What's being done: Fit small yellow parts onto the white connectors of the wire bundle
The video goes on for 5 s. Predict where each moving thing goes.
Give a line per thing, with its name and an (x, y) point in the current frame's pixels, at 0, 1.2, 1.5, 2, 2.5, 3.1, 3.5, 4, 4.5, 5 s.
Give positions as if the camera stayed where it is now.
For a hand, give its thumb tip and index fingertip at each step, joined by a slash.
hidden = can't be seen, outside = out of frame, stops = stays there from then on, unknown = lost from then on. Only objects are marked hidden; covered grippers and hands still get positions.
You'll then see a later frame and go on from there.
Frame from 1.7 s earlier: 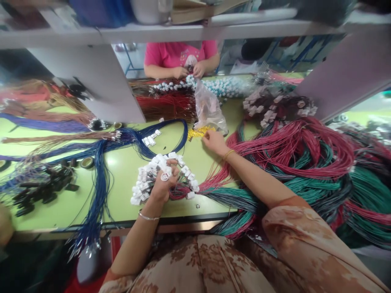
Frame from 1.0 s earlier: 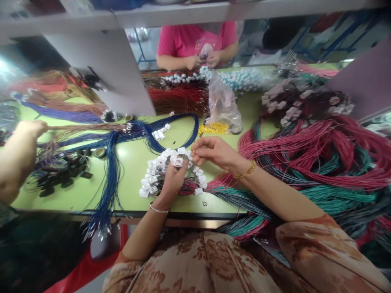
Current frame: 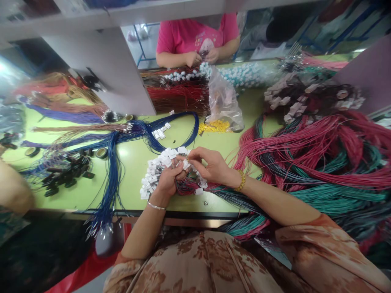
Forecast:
small yellow part: hidden hidden hidden hidden (212, 135) (189, 160) hidden hidden hidden hidden
left hand: (186, 162)/(186, 164) (188, 161)/(181, 162) (186, 158)/(189, 161) (200, 173)/(201, 161) (194, 169)/(191, 164) (192, 168)/(189, 162) (193, 170)/(189, 163) (190, 161)/(187, 161) (187, 159)/(187, 168) (199, 174)/(194, 169)
right hand: (191, 161)/(187, 162) (182, 169)/(179, 158) (189, 215)/(188, 213) (220, 133)/(220, 134) (212, 136)/(213, 137) (195, 161)/(191, 164) (197, 163)/(195, 164) (209, 142)/(205, 142) (223, 132)/(224, 134) (219, 132)/(219, 132)

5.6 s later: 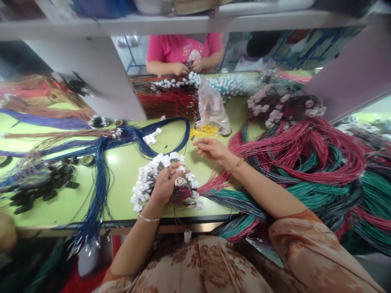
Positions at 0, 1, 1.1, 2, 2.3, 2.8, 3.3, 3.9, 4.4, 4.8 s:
small yellow part: (195, 144) (186, 156) (186, 153) hidden hidden hidden hidden hidden hidden hidden
small yellow part: hidden hidden hidden hidden hidden hidden hidden (198, 130) (187, 155) hidden
left hand: (185, 170)/(182, 169) (183, 169)/(182, 168) (183, 169)/(182, 167) (183, 171)/(182, 165) (185, 172)/(182, 166) (177, 164)/(179, 172) unknown
right hand: (194, 146)/(195, 144) (190, 157)/(188, 157) (188, 157)/(189, 154) (187, 167)/(183, 170) (186, 170)/(180, 171) (192, 153)/(187, 151) (203, 136)/(201, 137) (200, 137)/(198, 136) (189, 159)/(186, 158) (188, 165)/(185, 168)

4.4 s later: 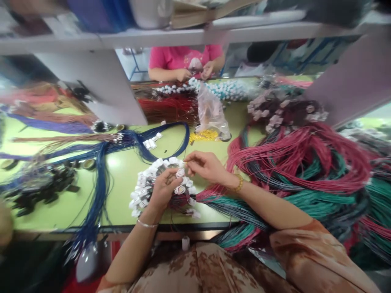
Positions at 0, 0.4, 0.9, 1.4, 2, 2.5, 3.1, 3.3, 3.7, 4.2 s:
wire bundle with white connectors: (162, 186) (163, 185) (163, 185) (161, 185) (162, 185) (162, 187) (166, 180) (166, 177) (166, 176) (163, 176)
left hand: (184, 178)/(181, 172) (183, 179)/(180, 174) (182, 179)/(179, 174) (197, 195)/(198, 191) (216, 255)/(219, 247) (155, 202)/(154, 190) (167, 185)/(167, 177) (175, 180)/(171, 171) (179, 184)/(175, 179) (174, 178)/(168, 168)
right hand: (186, 165)/(184, 163) (185, 171)/(183, 174) (184, 173)/(182, 174) (186, 167)/(184, 168) (161, 205)/(162, 199) (163, 200)/(165, 199) (184, 169)/(178, 172) (205, 144)/(205, 144) (204, 143)/(205, 145) (180, 162)/(182, 160)

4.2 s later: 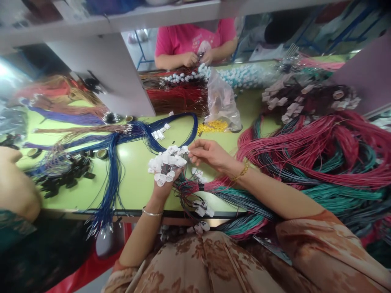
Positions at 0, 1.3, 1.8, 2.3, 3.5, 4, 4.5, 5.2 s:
wire bundle with white connectors: (172, 166) (170, 165) (169, 166) (169, 168) (179, 172) hidden hidden (170, 168)
left hand: (182, 168)/(177, 158) (183, 169)/(177, 165) (180, 169)/(173, 165) (181, 170)/(171, 161) (188, 182)/(180, 164) unknown
right hand: (189, 152)/(190, 151) (187, 162)/(187, 164) (189, 165)/(186, 161) (182, 169)/(179, 162) (215, 136)/(212, 137) (209, 133)/(209, 133) (187, 165)/(187, 163) (188, 165)/(188, 165)

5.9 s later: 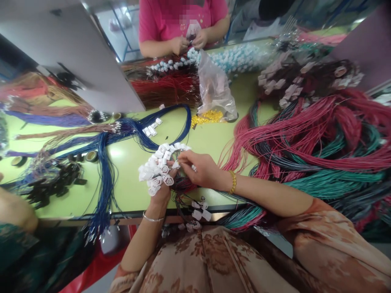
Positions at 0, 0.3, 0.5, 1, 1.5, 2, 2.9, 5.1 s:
right hand: (182, 165)/(179, 166) (175, 175)/(168, 170) (176, 169)/(173, 163) (194, 220)/(190, 216) (192, 129)/(190, 130) (183, 143)/(184, 141) (178, 164)/(179, 167) (201, 125)/(203, 126)

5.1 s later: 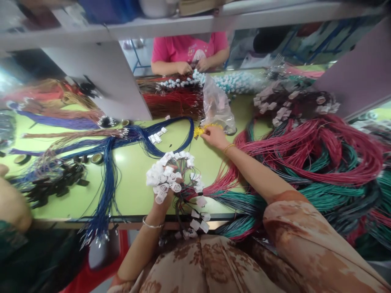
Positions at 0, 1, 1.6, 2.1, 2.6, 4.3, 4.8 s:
small yellow part: hidden (208, 139) (193, 147) hidden hidden hidden hidden
right hand: (203, 136)/(205, 137) (210, 141)/(209, 140) (192, 149)/(193, 148) (185, 170)/(181, 174) (183, 171)/(188, 166) (184, 198)/(182, 184) (182, 221)/(177, 214)

